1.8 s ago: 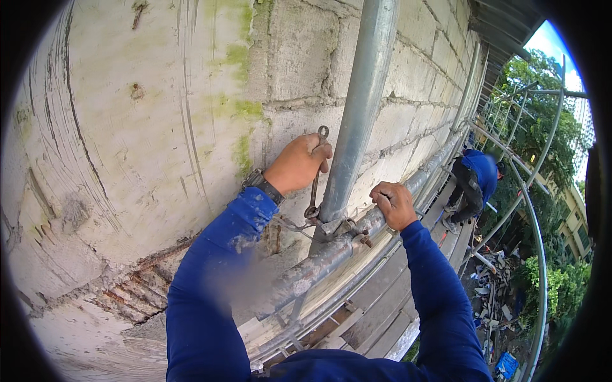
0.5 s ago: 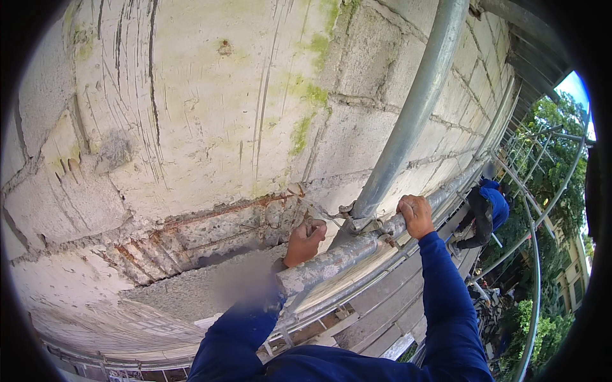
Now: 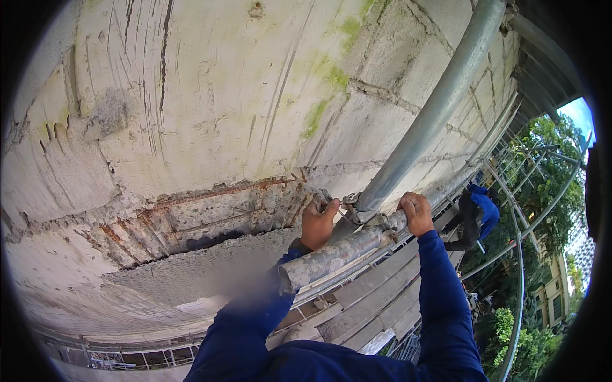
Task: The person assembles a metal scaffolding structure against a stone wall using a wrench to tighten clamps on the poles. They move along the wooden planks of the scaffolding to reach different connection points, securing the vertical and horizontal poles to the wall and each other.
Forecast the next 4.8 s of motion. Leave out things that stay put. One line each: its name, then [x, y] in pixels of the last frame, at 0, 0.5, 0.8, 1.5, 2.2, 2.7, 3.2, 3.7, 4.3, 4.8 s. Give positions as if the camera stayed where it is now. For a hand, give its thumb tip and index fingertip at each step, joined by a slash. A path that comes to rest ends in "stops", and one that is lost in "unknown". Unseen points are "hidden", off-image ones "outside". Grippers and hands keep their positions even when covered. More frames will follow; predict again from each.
metal ring wrench: [320, 203] [322, 210] [311, 249] [317, 280] [323, 307] [343, 345] [357, 360] [324, 305] [248, 344] outside
left hand: [338, 200]/[333, 203] [337, 205]/[337, 206] [322, 250]/[321, 246] [252, 320]/[257, 324] [316, 297]/[320, 292] [319, 244]/[307, 226] [314, 239]/[296, 224] [305, 306]/[301, 305] [254, 358]/[251, 354] outside
right hand: [404, 200]/[403, 208] [406, 201]/[406, 209] [406, 199]/[406, 207] [428, 199]/[425, 200] [323, 321]/[321, 318] [353, 355]/[348, 352] [369, 366]/[365, 366] [338, 318]/[331, 315] [325, 287]/[321, 272] [317, 254]/[313, 241]

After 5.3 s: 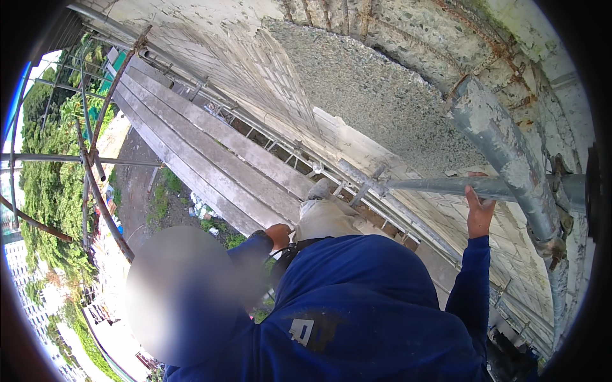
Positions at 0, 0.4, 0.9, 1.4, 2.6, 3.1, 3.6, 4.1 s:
left hand: [285, 240]/[288, 234] [288, 240]/[288, 236] [277, 243]/[279, 238] [298, 237]/[297, 234] [292, 259]/[295, 257] [280, 259]/[279, 262] [271, 229]/[273, 226] [270, 215]/[270, 214]
right hand: [468, 187]/[477, 175] [467, 187]/[477, 174] [463, 185]/[471, 175] [466, 186]/[476, 174] [468, 185]/[476, 174] [463, 182]/[470, 173] [443, 198]/[456, 193] [326, 225]/[324, 223]

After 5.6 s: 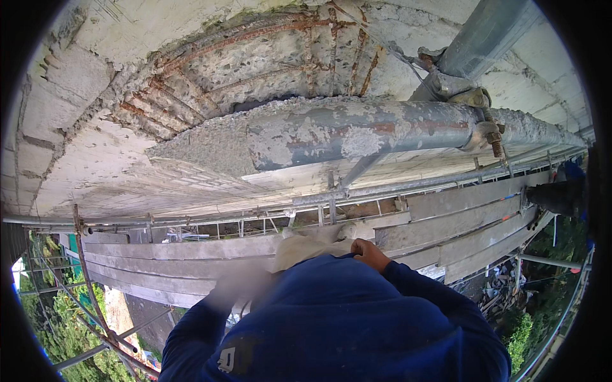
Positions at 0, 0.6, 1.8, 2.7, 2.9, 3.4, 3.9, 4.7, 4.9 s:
left hand: [271, 289]/[269, 286] [263, 285]/[268, 269] [397, 52]/[400, 69] [378, 48]/[385, 52] [380, 48]/[384, 62] [398, 55]/[401, 65] [410, 55]/[412, 62] [389, 65]/[392, 70] [402, 70]/[401, 78]
right hand: [352, 258]/[352, 253] [352, 264]/[351, 253] [440, 127]/[442, 114] [437, 65]/[417, 64] [433, 70]/[413, 63] [427, 75]/[414, 68] [430, 67]/[414, 67] [424, 49]/[404, 62] [428, 34]/[402, 57]

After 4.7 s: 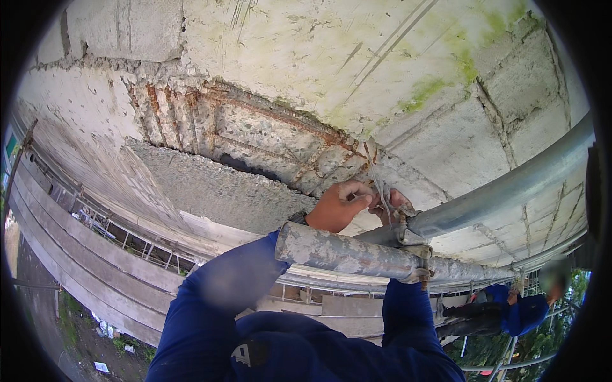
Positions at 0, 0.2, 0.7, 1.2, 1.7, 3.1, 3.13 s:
left hand: [372, 199]/[370, 202] [379, 207]/[374, 210] [391, 202]/[386, 203] [385, 205]/[382, 207] [383, 209]/[377, 211] [378, 225]/[388, 216] [382, 226]/[393, 214]
right hand: [400, 192]/[380, 196] [410, 184]/[380, 191] [412, 189]/[384, 182] [423, 197]/[399, 188] [413, 206]/[392, 201] [462, 234]/[457, 235] [460, 234]/[456, 234]

